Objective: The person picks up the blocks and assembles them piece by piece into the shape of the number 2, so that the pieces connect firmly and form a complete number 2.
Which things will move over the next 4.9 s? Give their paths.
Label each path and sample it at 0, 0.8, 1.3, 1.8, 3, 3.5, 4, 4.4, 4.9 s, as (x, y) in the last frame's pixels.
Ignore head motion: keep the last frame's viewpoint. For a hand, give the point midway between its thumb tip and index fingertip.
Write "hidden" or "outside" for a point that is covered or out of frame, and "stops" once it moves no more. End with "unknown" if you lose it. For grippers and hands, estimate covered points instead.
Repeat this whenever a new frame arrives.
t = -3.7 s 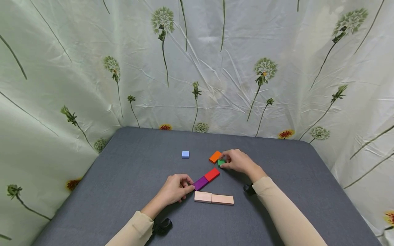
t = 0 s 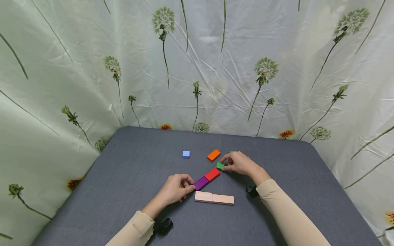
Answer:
right hand: (220, 167) (219, 168) (219, 167) (219, 168) (219, 168) (219, 168) (220, 166) (228, 162) (239, 163)

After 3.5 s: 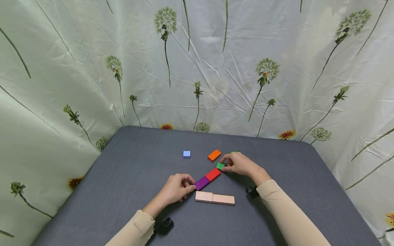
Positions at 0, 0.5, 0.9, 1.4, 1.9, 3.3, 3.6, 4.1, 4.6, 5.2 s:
teal square block: hidden hidden hidden (246, 168) (247, 167) (237, 162) (234, 161) (227, 160) (221, 158) (215, 158)
right hand: (220, 168) (221, 166) (229, 163) (239, 163) (247, 168) (237, 164) (232, 162) (226, 160) (220, 159) (214, 158)

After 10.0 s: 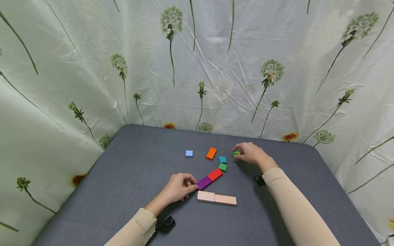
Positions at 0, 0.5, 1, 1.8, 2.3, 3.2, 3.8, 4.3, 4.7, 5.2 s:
lime green square block: (236, 154) (236, 154) (236, 154) (236, 154) (233, 153) (226, 151) (222, 151) (217, 152) stops
right hand: (232, 156) (237, 157) (238, 157) (236, 156) (234, 153) (226, 151) (221, 152) (216, 153) stops

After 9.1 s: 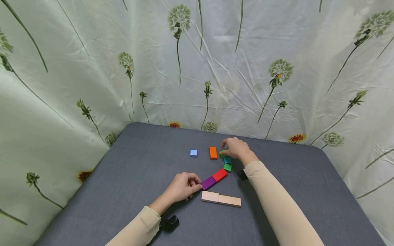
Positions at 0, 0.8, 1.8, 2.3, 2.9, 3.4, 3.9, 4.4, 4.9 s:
right hand: (220, 152) (214, 153) (209, 154) (208, 152) (211, 151) (213, 151) stops

